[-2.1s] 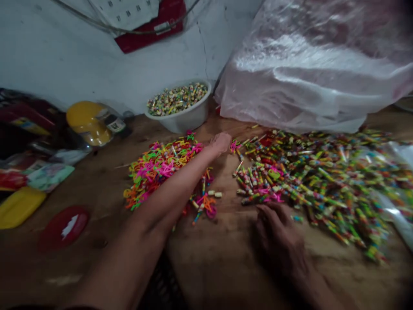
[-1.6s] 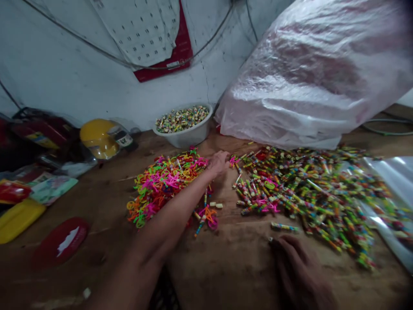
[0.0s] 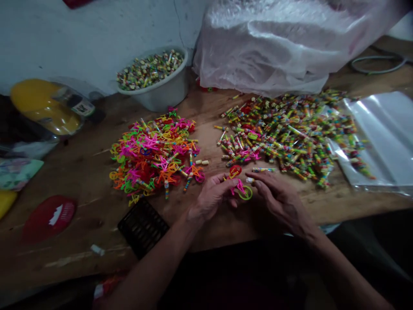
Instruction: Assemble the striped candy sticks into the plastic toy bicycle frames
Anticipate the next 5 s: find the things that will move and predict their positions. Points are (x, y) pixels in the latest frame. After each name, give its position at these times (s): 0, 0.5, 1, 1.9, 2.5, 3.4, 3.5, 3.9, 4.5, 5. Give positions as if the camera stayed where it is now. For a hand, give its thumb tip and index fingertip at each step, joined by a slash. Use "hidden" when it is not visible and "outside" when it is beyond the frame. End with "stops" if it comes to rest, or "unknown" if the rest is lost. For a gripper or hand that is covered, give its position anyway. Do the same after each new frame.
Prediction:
pink toy bicycle with red and green wheels: (239, 185) (245, 192) (246, 202) hidden hidden hidden hidden hidden hidden hidden
striped candy stick: (251, 181) (252, 188) (249, 197) hidden hidden hidden hidden hidden hidden hidden
striped candy stick: (263, 170) (263, 170) (263, 170) (262, 169) (254, 174) (275, 173) (278, 173) (283, 160) (289, 139) (279, 158)
left hand: (242, 181)/(239, 182) (245, 189)/(248, 191) (246, 198)/(247, 204) (165, 151)/(159, 152) (223, 111)/(222, 112) (251, 156)/(252, 151) (249, 151)/(247, 150) (240, 164)/(242, 159) (232, 142)/(237, 137) (238, 157)/(237, 157)
right hand: (259, 182)/(248, 174) (255, 190)/(248, 187) (254, 197)/(246, 196) (269, 179)/(260, 167) (261, 182)/(258, 174) (275, 183)/(272, 173) (278, 183)/(277, 172) (263, 163)/(263, 164) (282, 143)/(276, 149) (270, 159)/(262, 161)

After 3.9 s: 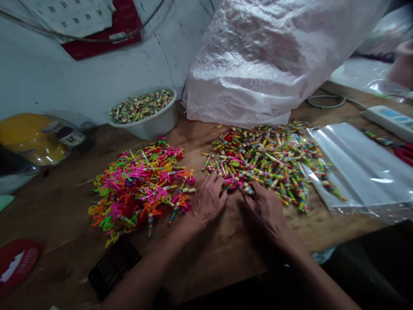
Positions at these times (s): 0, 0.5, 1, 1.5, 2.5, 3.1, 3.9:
striped candy stick: (261, 187) (263, 169) (256, 187) (244, 183) hidden hidden hidden
pink toy bicycle frame: (234, 183) (234, 183) (232, 181) (121, 150) hidden hidden hidden
left hand: (225, 191)/(226, 187) (214, 171)/(219, 167) (221, 186)/(221, 185) (124, 159)/(121, 162) (163, 164)/(164, 154) (177, 188)/(184, 176) (217, 181)/(222, 164)
right hand: (246, 189)/(247, 190) (257, 173)/(254, 177) (248, 188)/(243, 189) (249, 194)/(239, 180) (167, 190)/(160, 176) (240, 167)/(239, 167) (242, 171)/(246, 177)

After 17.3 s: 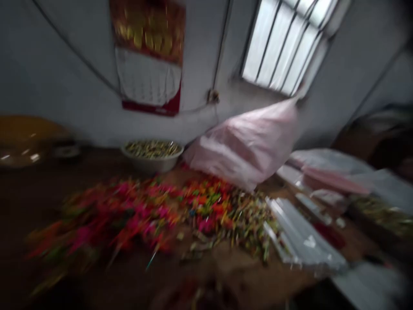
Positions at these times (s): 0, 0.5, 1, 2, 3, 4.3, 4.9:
yellow toy bicycle with red and magenta wheels: hidden (201, 294) (201, 306) outside hidden hidden hidden
striped candy stick: hidden (206, 284) (205, 298) outside hidden hidden hidden
striped candy stick: hidden hidden hidden hidden (197, 259) (221, 246) (215, 244)
striped candy stick: hidden (222, 279) (223, 288) outside (204, 273) (224, 253) (222, 250)
left hand: (197, 260)/(200, 260) (201, 291)/(201, 294) (203, 300)/(201, 302) outside (185, 208)/(183, 209) (196, 195)/(190, 192) (205, 257)/(205, 260)
right hand: (206, 288)/(200, 272) (210, 285)/(204, 286) (210, 299)/(204, 300) outside (197, 266)/(195, 259) (215, 249)/(212, 241) (207, 249)/(209, 258)

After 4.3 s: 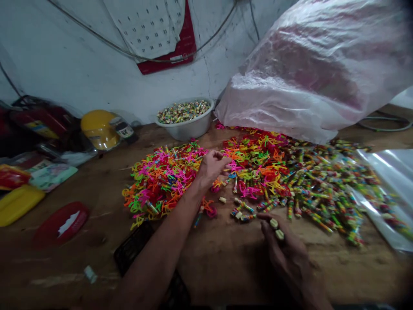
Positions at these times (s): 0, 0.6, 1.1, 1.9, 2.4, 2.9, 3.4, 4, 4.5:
orange toy bicycle with green wheels: hidden (247, 241) (245, 233) (250, 249) (256, 261) (216, 223) hidden hidden hidden
striped candy stick: (274, 224) (264, 226) (255, 236) (258, 253) (262, 265) (235, 227) hidden hidden hidden
striped candy stick: (279, 234) (276, 235) (272, 241) (279, 261) (294, 281) (287, 259) (254, 232) (260, 235) (275, 230)
pink toy bicycle with magenta wheel: hidden hidden hidden hidden hidden hidden hidden (230, 164) (243, 218)
left hand: (233, 161)/(226, 158) (250, 240)/(251, 239) (246, 238)/(249, 235) (250, 254)/(256, 251) (256, 267)/(261, 264) (215, 223)/(215, 222) (189, 174)/(188, 164) (231, 161)/(228, 164) (241, 214)/(244, 215)
right hand: (265, 226)/(260, 216) (253, 230)/(256, 238) (260, 244)/(252, 231) (265, 263)/(257, 252) (273, 278)/(261, 267) (270, 250)/(266, 226) (260, 230)/(246, 216) (255, 222)/(249, 214) (259, 223)/(252, 215)

